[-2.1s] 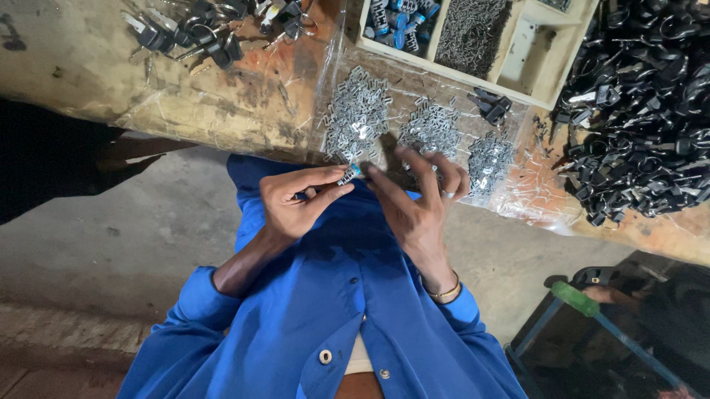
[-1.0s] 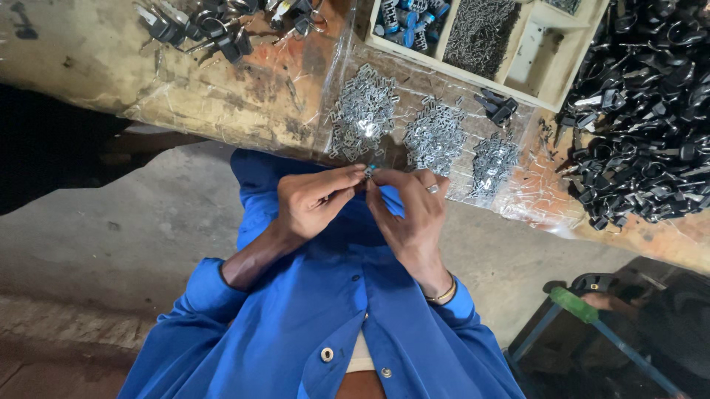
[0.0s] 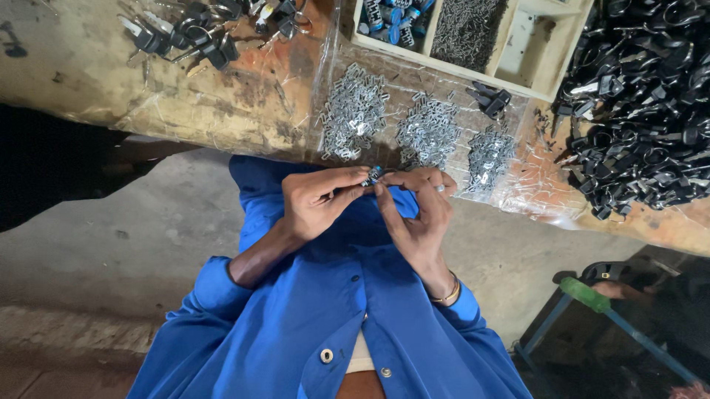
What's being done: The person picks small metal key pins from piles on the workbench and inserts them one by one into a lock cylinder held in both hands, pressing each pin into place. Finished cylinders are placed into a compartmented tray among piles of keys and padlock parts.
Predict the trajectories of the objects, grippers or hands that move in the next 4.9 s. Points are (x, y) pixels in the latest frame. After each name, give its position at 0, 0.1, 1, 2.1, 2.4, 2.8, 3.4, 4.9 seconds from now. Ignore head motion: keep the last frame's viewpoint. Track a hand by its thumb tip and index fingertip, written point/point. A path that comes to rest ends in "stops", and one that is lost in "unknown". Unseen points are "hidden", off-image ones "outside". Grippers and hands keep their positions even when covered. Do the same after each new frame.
blue-capped lock cylinder: (373, 175) (375, 175) (376, 174) (377, 171) (378, 172) (324, 167) (357, 175) (379, 184)
bunch of black-headed keys: (491, 100) (491, 100) (491, 100) (491, 100) (491, 100) (491, 100) (491, 100) (440, 180)
left hand: (362, 188)/(361, 170) (361, 186)/(364, 173) (370, 186)/(363, 168) (368, 184)/(365, 167) (360, 185)/(365, 171) (318, 180)/(311, 167) (352, 189)/(345, 173) (369, 183)/(373, 174)
right hand: (379, 186)/(389, 180) (377, 189)/(390, 183) (452, 200)/(477, 187) (388, 187)/(395, 181) (378, 187)/(390, 184) (356, 189)/(357, 166) (372, 189)/(375, 184) (441, 189)/(451, 172)

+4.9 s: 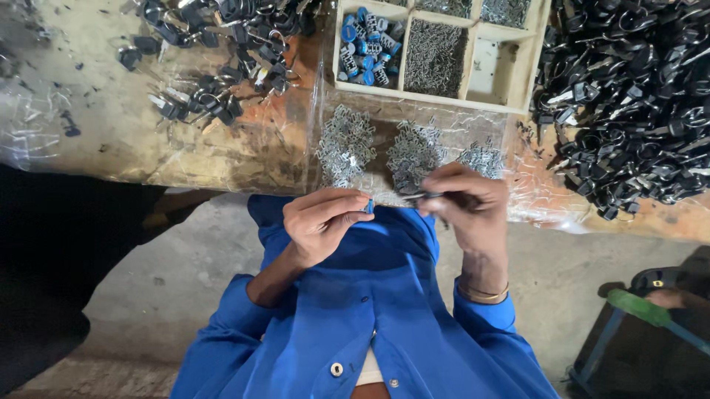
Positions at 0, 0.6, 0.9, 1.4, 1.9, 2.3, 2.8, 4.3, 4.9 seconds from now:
blue-capped lock cylinder: (368, 206) (392, 283) hidden hidden hidden hidden hidden hidden hidden
bunch of black-headed keys: hidden hidden hidden hidden (558, 151) (479, 120) hidden (464, 103) (464, 103)
blue-capped lock cylinder: hidden hidden hidden hidden hidden hidden (407, 17) (413, 35) (420, 30)
left hand: (360, 206)/(360, 198) (378, 258)/(370, 243) (378, 255)/(367, 238) (367, 210)/(356, 197) (385, 70)/(381, 39) (406, 45)/(398, 24) (420, 24)/outside (411, 49)/(413, 25) (409, 45)/(413, 22)
right hand: (426, 204)/(431, 188) (414, 278)/(407, 273) (532, 115)/(541, 95) (576, 154)/(587, 150) (550, 143)/(564, 151) (482, 129)/(493, 117) (413, 58)/(419, 34) (433, 37)/(429, 23) (438, 38)/(440, 12)

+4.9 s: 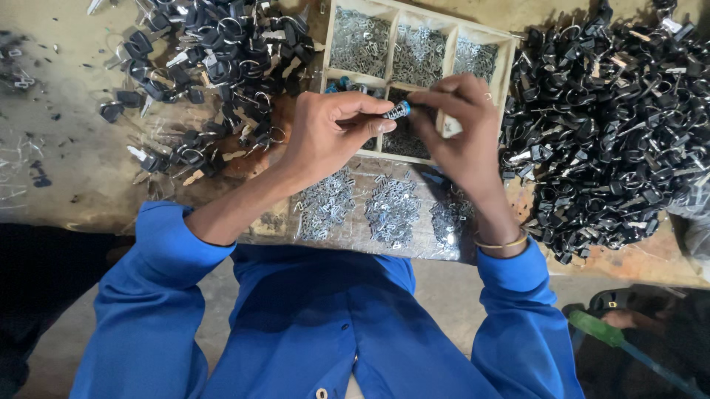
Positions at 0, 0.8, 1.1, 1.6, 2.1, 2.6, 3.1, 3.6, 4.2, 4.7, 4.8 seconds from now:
right hand: (413, 117)/(415, 97) (405, 120)/(404, 110) (401, 121)/(400, 112) (412, 118)/(412, 110) (404, 124)/(398, 116) (412, 127)/(411, 112) (418, 115)/(426, 103) (409, 129)/(404, 116) (425, 108)/(431, 104) (412, 120)/(418, 111) (412, 126)/(416, 115)

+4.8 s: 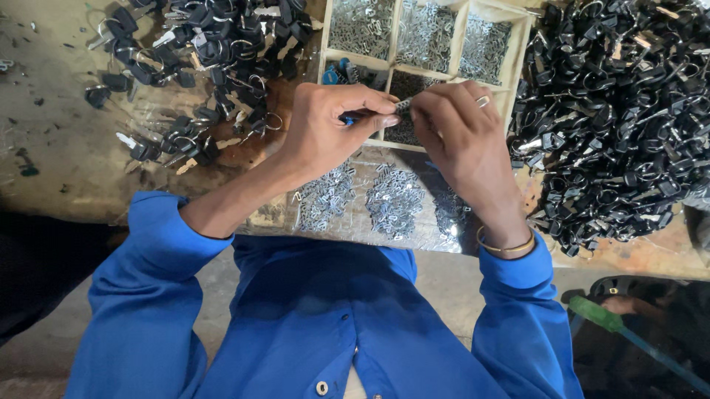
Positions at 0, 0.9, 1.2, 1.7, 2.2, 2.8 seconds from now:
blue-capped lock cylinder: (403, 106) (405, 107) (385, 146) (350, 250) (360, 248) (369, 245)
left hand: (390, 117)/(391, 105) (393, 113)/(392, 102) (369, 153)/(363, 139) (341, 259)/(342, 242) (353, 257)/(352, 242) (357, 257)/(358, 246)
right hand: (417, 114)/(421, 102) (474, 138)/(477, 122) (435, 230)/(460, 240) (394, 255)/(400, 252) (409, 254)/(413, 250) (372, 256)/(383, 253)

